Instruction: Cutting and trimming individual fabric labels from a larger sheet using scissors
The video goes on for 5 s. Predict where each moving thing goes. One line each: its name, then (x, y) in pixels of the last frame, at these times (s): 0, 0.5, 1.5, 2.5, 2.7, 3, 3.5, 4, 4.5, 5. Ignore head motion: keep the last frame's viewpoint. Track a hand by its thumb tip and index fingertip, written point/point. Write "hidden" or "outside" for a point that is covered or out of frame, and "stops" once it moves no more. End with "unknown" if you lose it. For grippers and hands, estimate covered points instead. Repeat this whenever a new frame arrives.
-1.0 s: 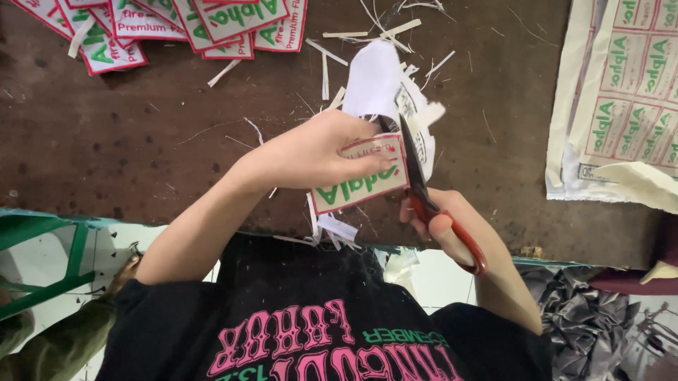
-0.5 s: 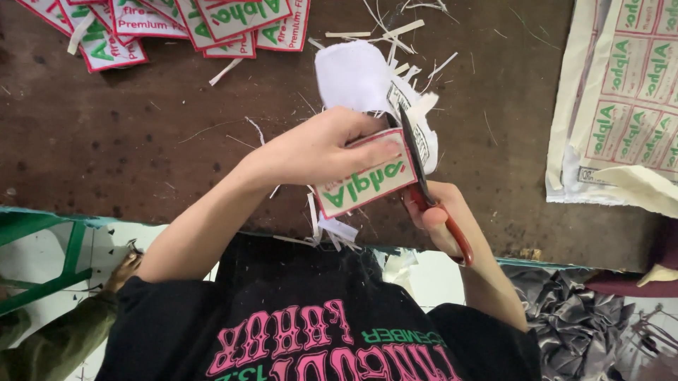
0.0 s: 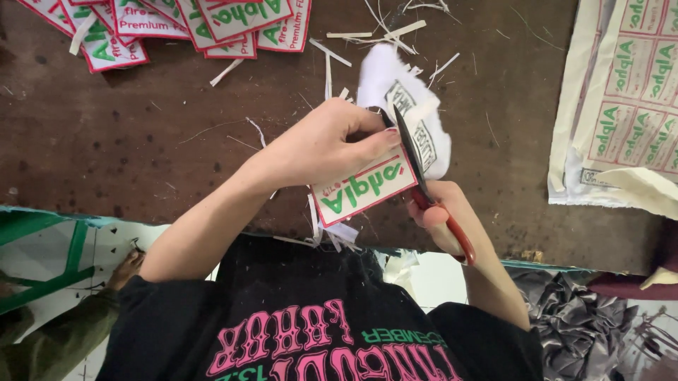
red-handled scissors: (423, 193) (423, 192) (431, 192) (419, 176) (413, 176) (447, 172) (472, 150) (429, 180) stops
red-bordered Alpha fabric label: (363, 180) (362, 179) (364, 146) (385, 159) (378, 148) (376, 157) (388, 131) (335, 110) (346, 121) (341, 122)
white fabric scrap with black lettering: (403, 108) (412, 108) (390, 50) stops
left hand: (385, 136)/(381, 155) (386, 138)/(380, 159) (366, 123)/(368, 122) (402, 181)/(413, 138) (393, 165)/(410, 140) (369, 175)/(394, 162) (395, 174)/(394, 151) (384, 135)/(387, 149) (393, 148)/(392, 156) (388, 149)/(394, 147)
right hand: (438, 214)/(416, 218) (439, 219)/(417, 217) (484, 191)/(406, 239) (390, 178)/(387, 190) (383, 189)/(394, 189) (409, 175)/(420, 160) (417, 160)/(418, 152) (404, 210)/(428, 170) (401, 212)/(442, 179) (402, 219)/(439, 195)

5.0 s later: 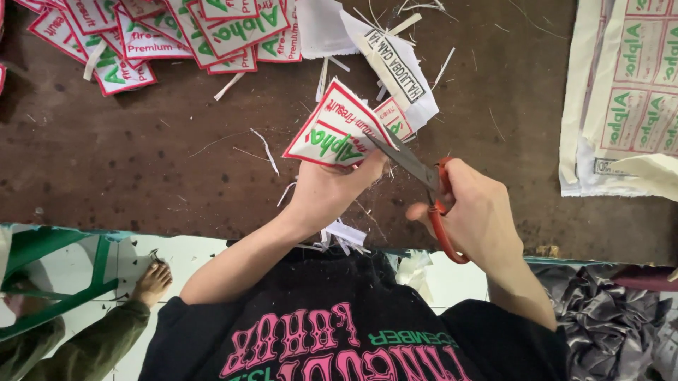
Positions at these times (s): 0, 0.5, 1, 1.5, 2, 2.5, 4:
red-handled scissors: (429, 180) (423, 178) (422, 176) (416, 177) (415, 174) (409, 170) (399, 169)
red-bordered Alpha fabric label: (337, 129) (334, 132) (332, 125) (337, 132) (345, 137) (346, 138) (352, 153)
left hand: (385, 152)/(390, 150) (383, 161)/(387, 153) (369, 149)/(367, 122) (379, 159)/(374, 128) (361, 145)/(361, 122) (360, 131)/(358, 120) (364, 131)/(356, 139)
right hand: (404, 220)/(442, 194) (396, 220)/(433, 193) (392, 214)/(429, 192) (391, 218)/(422, 192) (387, 213)/(423, 191) (378, 205)/(420, 184) (373, 186)/(407, 181)

